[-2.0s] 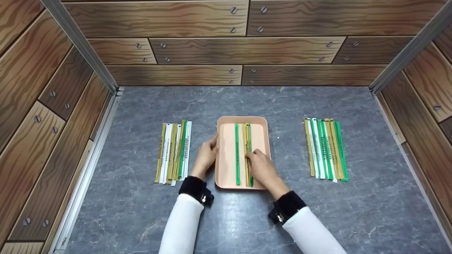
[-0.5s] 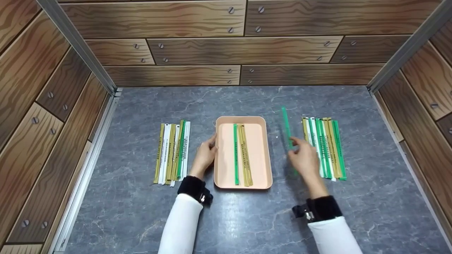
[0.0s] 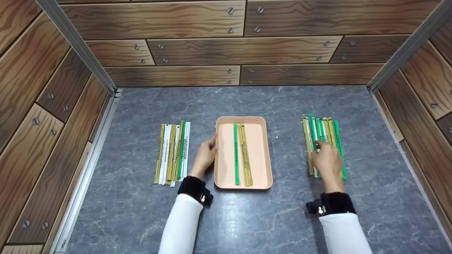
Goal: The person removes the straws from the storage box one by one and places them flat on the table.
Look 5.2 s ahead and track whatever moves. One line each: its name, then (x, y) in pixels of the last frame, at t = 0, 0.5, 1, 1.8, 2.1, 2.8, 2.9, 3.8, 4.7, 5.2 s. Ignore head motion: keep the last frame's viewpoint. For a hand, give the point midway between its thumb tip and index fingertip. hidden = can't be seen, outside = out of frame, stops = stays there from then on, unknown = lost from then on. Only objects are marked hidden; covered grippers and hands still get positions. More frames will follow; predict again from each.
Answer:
gold wrapped straw: (246, 155) (246, 155) (246, 155) (248, 154) (249, 155) (259, 146) (266, 144) (317, 146) stops
right hand: (319, 148) (311, 146) (259, 156) (254, 159) (254, 159) (266, 153) (272, 151) (321, 149) (255, 159) (251, 163)

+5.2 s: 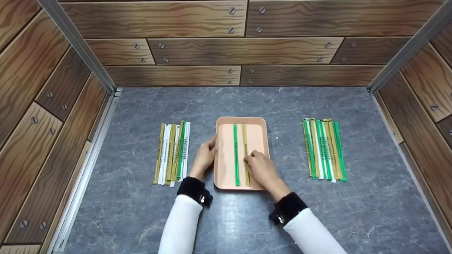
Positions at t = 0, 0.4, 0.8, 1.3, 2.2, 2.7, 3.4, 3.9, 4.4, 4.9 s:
gold wrapped straw: (246, 155) (248, 155) (248, 155) (261, 144) (324, 145) (320, 147) stops
green wrapped straw: (237, 155) (237, 155) (237, 155) (237, 155) (237, 155) (237, 155) (237, 155) (242, 156) (246, 157) (247, 157)
right hand: (251, 164) (254, 163) (255, 162) (270, 154) (328, 150) (316, 149) (244, 162) (247, 165) (252, 163) (253, 161)

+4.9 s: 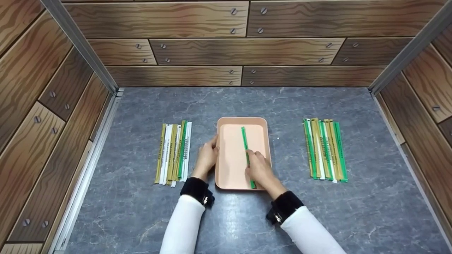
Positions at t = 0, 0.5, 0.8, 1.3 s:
green wrapped straw: (248, 157) (249, 153) (258, 146) (299, 137)
right hand: (254, 161) (256, 157) (266, 152) (305, 145)

